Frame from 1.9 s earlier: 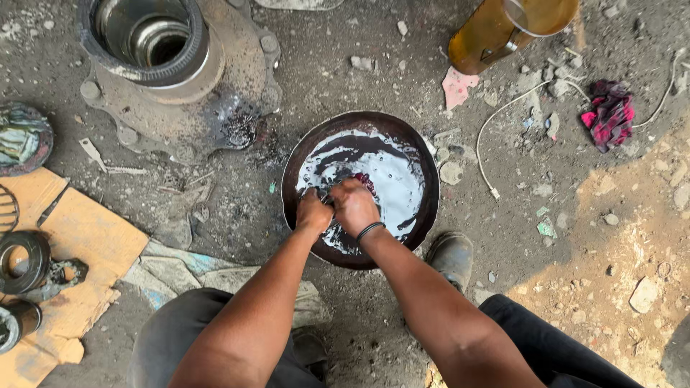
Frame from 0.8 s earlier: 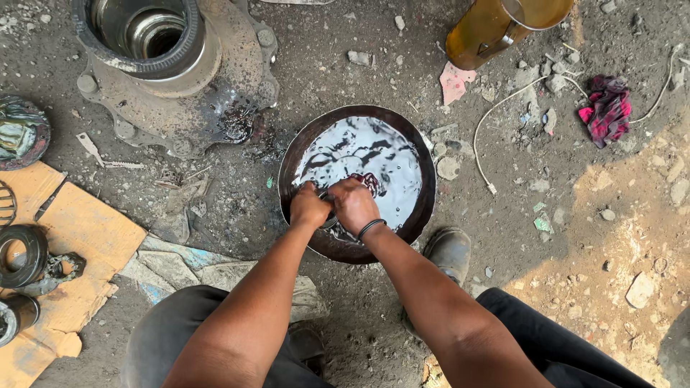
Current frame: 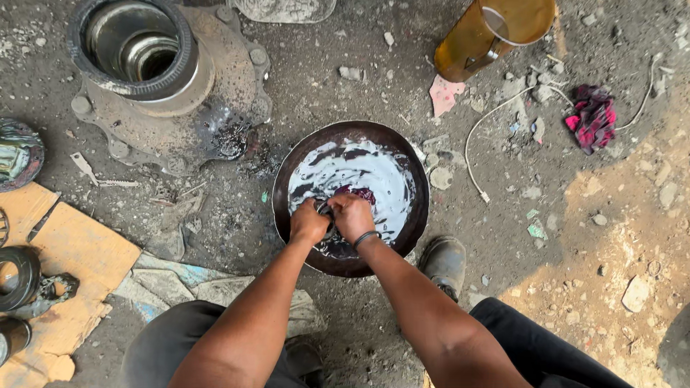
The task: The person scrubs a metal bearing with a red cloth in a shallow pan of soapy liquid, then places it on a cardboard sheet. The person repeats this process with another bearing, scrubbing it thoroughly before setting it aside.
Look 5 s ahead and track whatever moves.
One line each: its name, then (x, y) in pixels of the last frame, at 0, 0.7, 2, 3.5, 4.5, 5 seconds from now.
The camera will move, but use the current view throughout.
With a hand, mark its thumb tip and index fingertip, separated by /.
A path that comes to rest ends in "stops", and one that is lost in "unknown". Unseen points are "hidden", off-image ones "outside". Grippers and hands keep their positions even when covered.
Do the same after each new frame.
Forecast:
wet dark red cloth: (360, 195) (349, 227) (392, 228) (324, 226) (328, 235) (329, 232)
left hand: (326, 217)/(313, 203) (327, 214)/(312, 203) (315, 199)/(319, 197) (326, 201)/(325, 199) stops
right hand: (335, 205)/(330, 203) (339, 235)/(338, 233) (355, 235)/(352, 227) (325, 217)/(326, 211) (333, 205)/(332, 207) (327, 206)/(328, 208)

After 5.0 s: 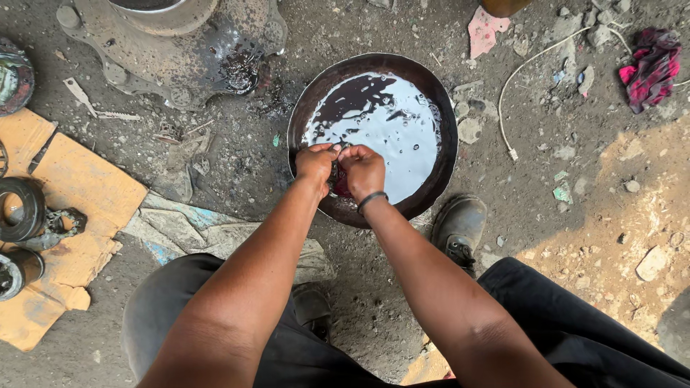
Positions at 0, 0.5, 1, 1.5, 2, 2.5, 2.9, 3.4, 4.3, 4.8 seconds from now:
metal roller bearing: (337, 158) (346, 164) (346, 161) (348, 163) stops
wet dark red cloth: (342, 183) (349, 199) (347, 198) (360, 189) (347, 198) (345, 194) (350, 197) (342, 195) (362, 185) (365, 176)
left hand: (338, 149)/(336, 148) (337, 145)/(333, 154) (348, 151)/(344, 152) (350, 153)/(342, 153) (349, 152)/(341, 154) (348, 151)/(339, 160) (351, 152)/(332, 154) (350, 154)/(340, 160) (349, 158)/(330, 152) (355, 170)/(341, 158)
right hand: (341, 155)/(342, 157) (353, 187)/(353, 183) (340, 184)/(352, 182) (364, 172)/(369, 169) (357, 180)/(358, 182) (353, 184)/(355, 185) (359, 181)/(365, 178) (349, 187)/(350, 187) (366, 153)/(363, 153) (372, 186)/(379, 162)

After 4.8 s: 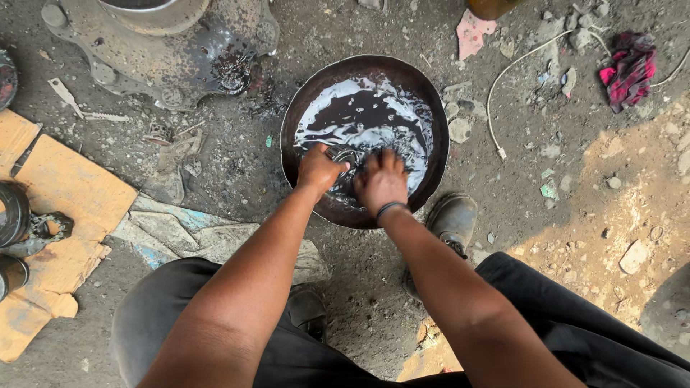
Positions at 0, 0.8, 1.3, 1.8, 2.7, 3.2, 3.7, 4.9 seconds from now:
metal roller bearing: (344, 163) (342, 149) (368, 152) (373, 158) (377, 161) (368, 164) hidden (361, 151)
wet dark red cloth: (359, 172) (365, 156) (364, 128) (363, 133) (367, 137) (367, 128) (362, 132) (394, 137)
left hand: (349, 166)/(335, 154) (345, 164)/(329, 144) (363, 171)/(354, 148) (372, 174)/(361, 147) (373, 175)/(363, 153) (377, 172)/(359, 152) (367, 165)/(359, 146) (361, 168)/(350, 149)
right hand: (366, 183)/(373, 158) (373, 156)/(369, 142) (373, 125)/(363, 120) (370, 121)/(366, 124) (370, 124)/(361, 128) (365, 128)/(365, 135) (364, 143)/(368, 139) (392, 146)/(399, 136)

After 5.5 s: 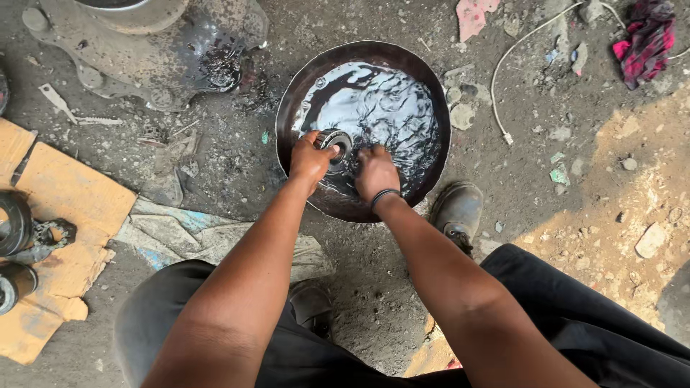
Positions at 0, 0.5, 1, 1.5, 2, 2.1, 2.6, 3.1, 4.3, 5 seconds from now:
metal roller bearing: (335, 147) (339, 148) (341, 143) (338, 156) (224, 37) outside (261, 17) outside (253, 6) (264, 6)
wet dark red cloth: hidden hidden (370, 163) (351, 160) stops
left hand: (338, 148)/(319, 132) (337, 154)/(323, 132) (326, 161)/(338, 138) (298, 169)/(323, 144) (238, 167)/(205, 125) (235, 167)/(203, 128) (249, 162)/(224, 126) (262, 154)/(244, 123) (278, 149)/(270, 134) (288, 156)/(278, 137)
right hand: (367, 171)/(364, 149) (365, 149)/(362, 141) (363, 124)/(369, 139) (328, 136)/(325, 136) (230, 32)/(224, 11) outside outside outside outside outside

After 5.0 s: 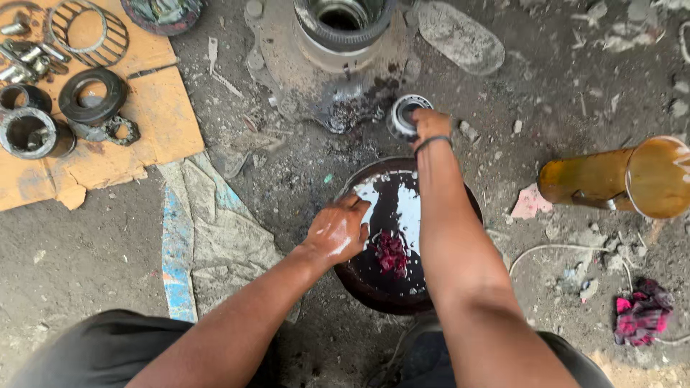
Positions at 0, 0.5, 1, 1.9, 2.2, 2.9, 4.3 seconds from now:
metal roller bearing: (411, 116) (409, 114) (416, 98) (411, 101) (478, 45) (425, 101) (446, 59)
right hand: (410, 102)/(412, 89) (416, 91)/(415, 84) (421, 93)/(423, 79) (412, 93)/(424, 78) (496, 41)/(492, 33) (449, 80)/(428, 86) (450, 61)/(468, 36)

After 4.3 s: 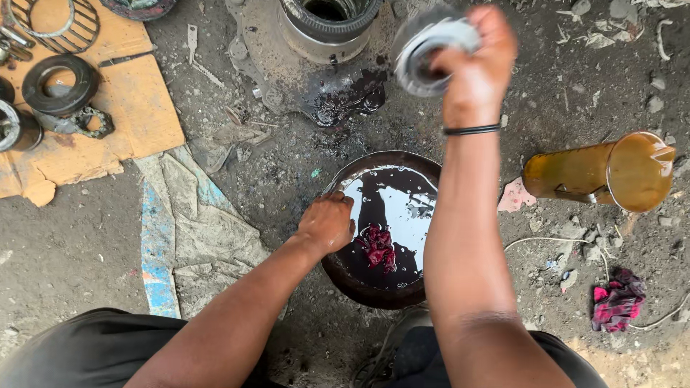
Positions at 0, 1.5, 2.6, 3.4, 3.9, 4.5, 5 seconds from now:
metal roller bearing: (434, 54) (399, 118) (395, 104) (456, 39) (413, 90) (455, 49) (403, 96)
right hand: (439, 57)/(457, 31) (400, 105)/(410, 95) (397, 88)/(405, 84) (460, 46)/(463, 30) (426, 82)/(424, 75) (461, 57)/(475, 29) (403, 93)/(411, 85)

